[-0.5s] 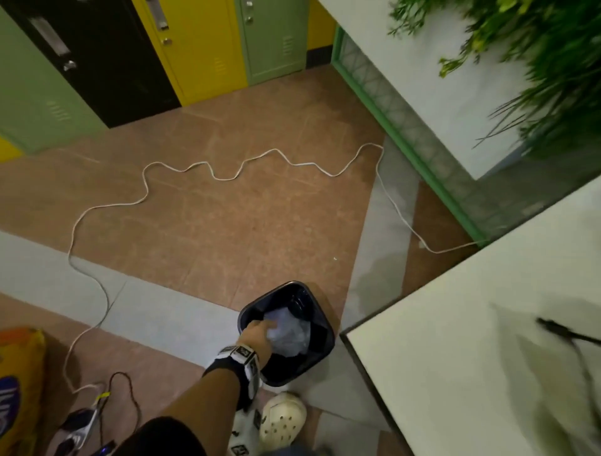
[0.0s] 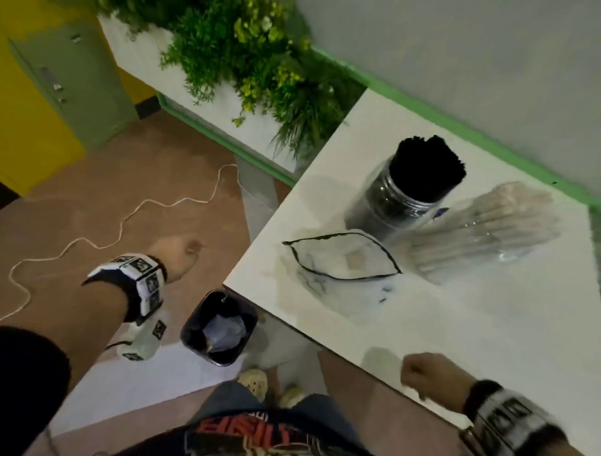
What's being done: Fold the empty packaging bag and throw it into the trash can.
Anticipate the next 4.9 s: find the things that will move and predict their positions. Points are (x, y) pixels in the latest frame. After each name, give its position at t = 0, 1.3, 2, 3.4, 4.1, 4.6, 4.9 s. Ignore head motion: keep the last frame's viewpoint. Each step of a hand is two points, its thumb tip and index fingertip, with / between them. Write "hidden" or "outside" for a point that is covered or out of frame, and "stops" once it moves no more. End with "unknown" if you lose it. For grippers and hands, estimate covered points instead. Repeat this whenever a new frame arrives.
translucent zip bag marked Dazy: (343, 277) (364, 278) (346, 280) (342, 303) (386, 308) (380, 312) (374, 312)

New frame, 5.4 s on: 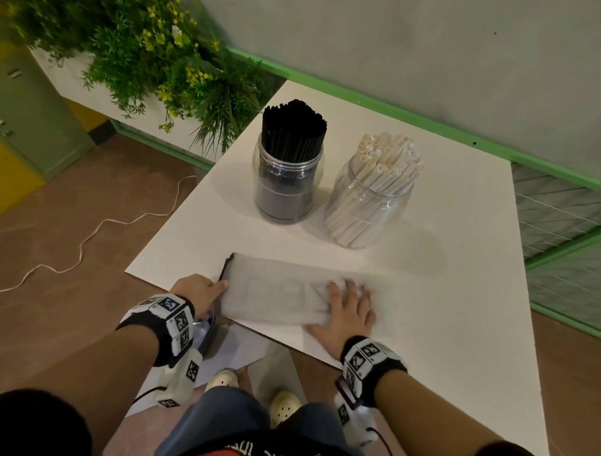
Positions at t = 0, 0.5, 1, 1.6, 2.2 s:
translucent zip bag marked Dazy: (299, 293) (316, 263) (294, 220) (315, 251) (245, 267)
left hand: (226, 281)/(209, 306) (307, 246)/(310, 258) (316, 213)/(309, 194) (336, 282)/(336, 218) (262, 232)/(271, 230)
right hand: (306, 324)/(328, 281) (312, 270)/(308, 250) (291, 280)/(322, 212) (318, 268)/(318, 262) (243, 309)/(246, 249)

